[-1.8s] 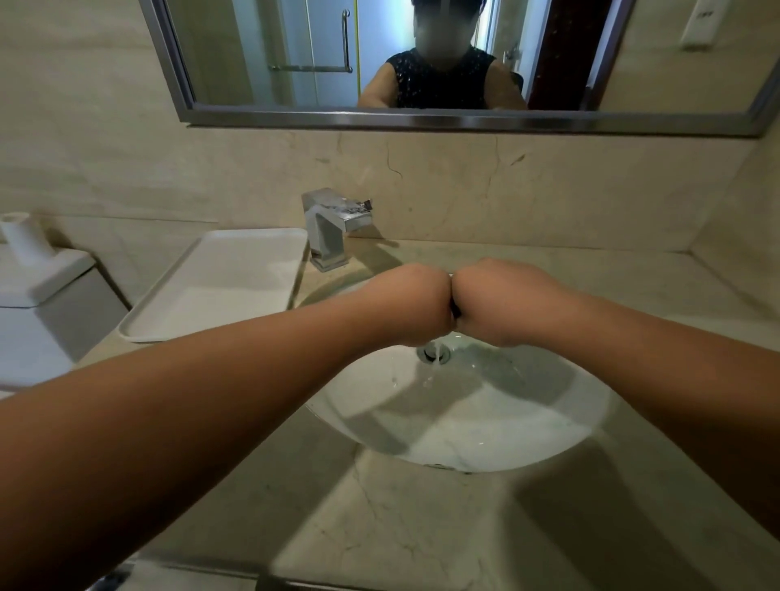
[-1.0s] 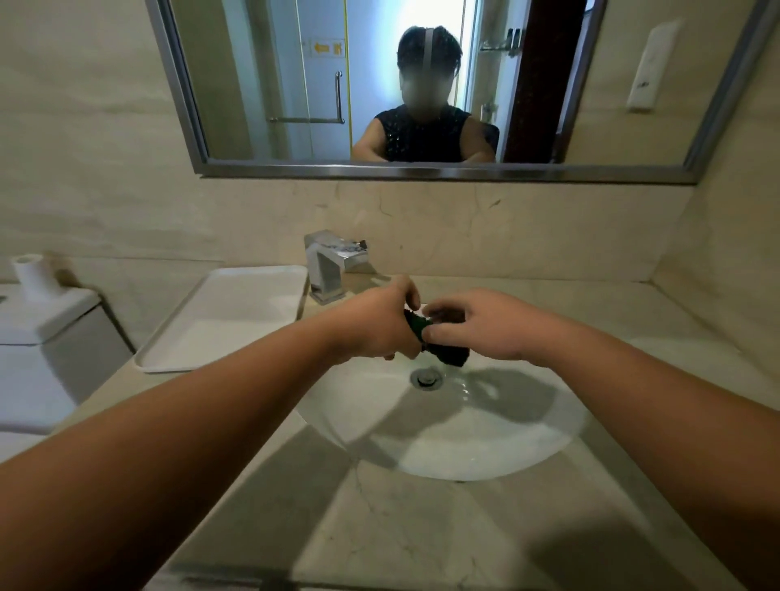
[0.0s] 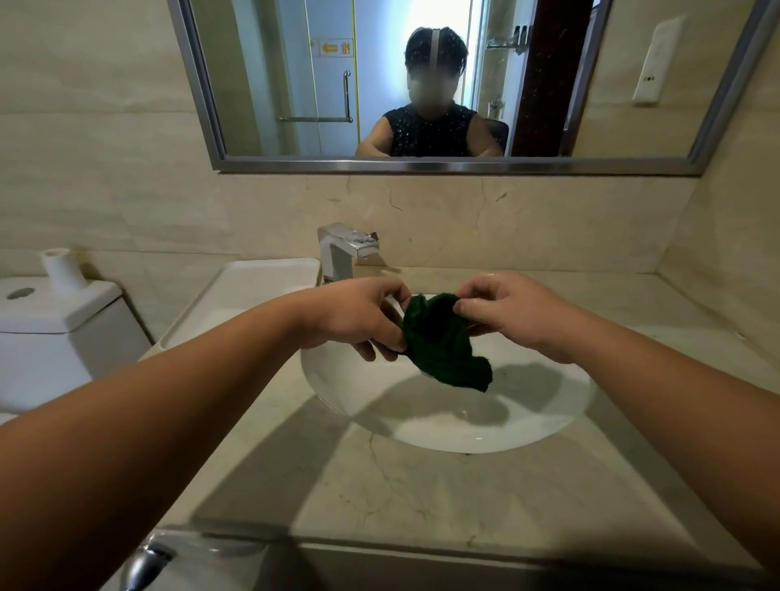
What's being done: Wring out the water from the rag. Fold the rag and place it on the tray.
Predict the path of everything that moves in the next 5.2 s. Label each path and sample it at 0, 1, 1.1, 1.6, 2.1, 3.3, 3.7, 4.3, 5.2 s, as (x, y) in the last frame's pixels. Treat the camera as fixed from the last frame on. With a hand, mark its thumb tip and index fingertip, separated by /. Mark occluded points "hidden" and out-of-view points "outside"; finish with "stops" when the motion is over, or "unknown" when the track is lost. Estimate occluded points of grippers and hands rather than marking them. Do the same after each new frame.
dark green rag: (442, 341) (392, 355) (389, 350) (348, 336) (332, 341) (216, 424) (231, 422) (227, 417) (173, 390)
left hand: (399, 346)/(411, 315) (352, 346)/(381, 326) (341, 329)/(376, 322) (278, 303)/(294, 316) (194, 323)/(212, 323) (77, 401)/(71, 400) (137, 387)/(139, 372) (142, 389)/(142, 362) (196, 280)/(187, 269)
right hand: (456, 308)/(454, 316) (434, 315)/(419, 321) (431, 307)/(419, 315) (425, 265)/(408, 271) (384, 255)/(374, 264) (334, 350)/(326, 359) (324, 363)/(317, 370) (304, 338)/(300, 337) (241, 369)/(240, 346)

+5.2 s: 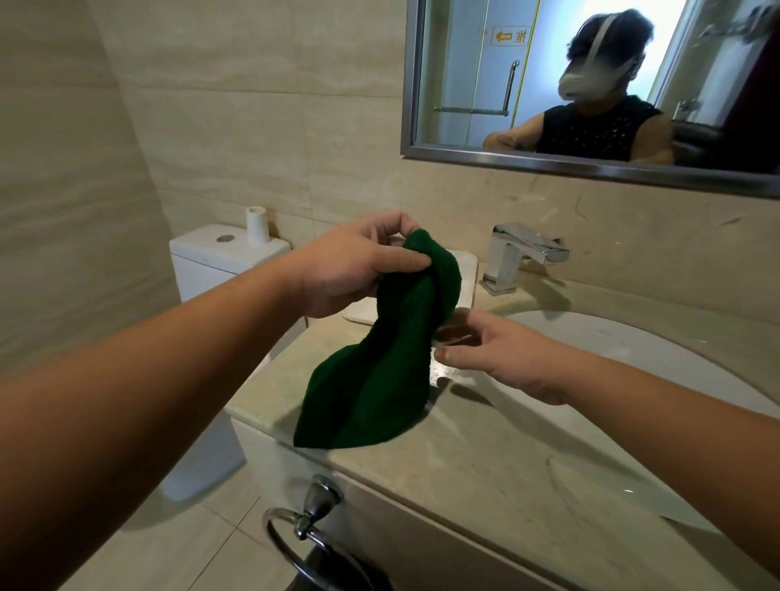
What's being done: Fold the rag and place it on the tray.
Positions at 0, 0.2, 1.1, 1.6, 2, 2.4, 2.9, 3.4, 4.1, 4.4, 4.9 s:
dark green rag: (388, 359) (392, 356) (414, 230) (427, 413) (427, 382) (432, 370) (457, 319) (420, 303) (414, 280) (415, 294) (425, 284)
left hand: (423, 262)/(422, 251) (406, 265)/(404, 249) (346, 224)/(361, 201) (357, 396)/(369, 382) (375, 334)/(383, 321) (418, 346)/(426, 304) (411, 337)/(420, 320) (366, 285)/(365, 275) (379, 251)/(379, 249) (384, 266)/(381, 264) (404, 244)/(402, 244)
right hand: (435, 353)/(429, 331) (451, 345)/(457, 349) (506, 227)/(510, 214) (509, 434)/(501, 424) (485, 361)/(485, 360) (471, 329)/(472, 318) (500, 268)/(503, 248) (486, 277)/(477, 269) (466, 254)/(459, 247) (463, 275)/(456, 269) (459, 247)/(442, 238)

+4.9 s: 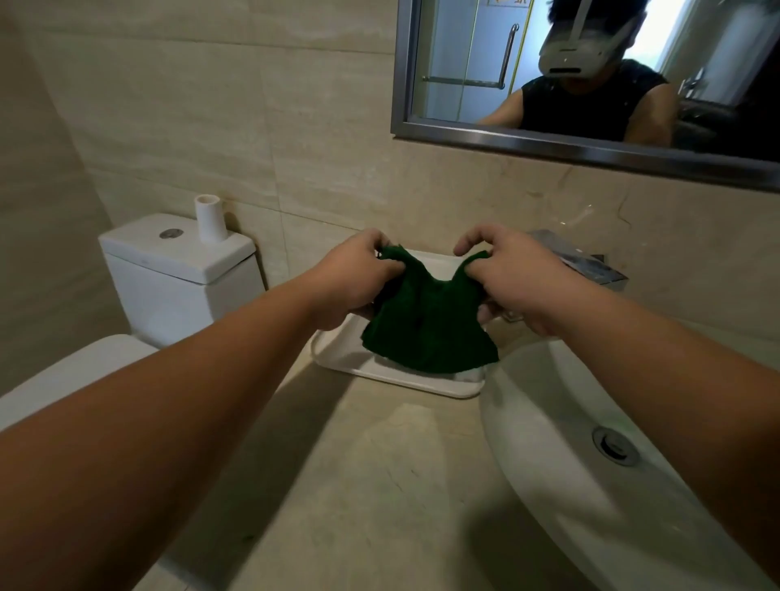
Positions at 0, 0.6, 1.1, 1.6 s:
dark green rag: (429, 319) (404, 325) (410, 347) (444, 347)
left hand: (400, 262)/(396, 260) (420, 293)/(434, 277) (385, 322)/(380, 293) (427, 346)/(433, 335)
right hand: (477, 269)/(453, 256) (422, 279)/(423, 274) (452, 328)/(463, 336) (491, 321)/(467, 298)

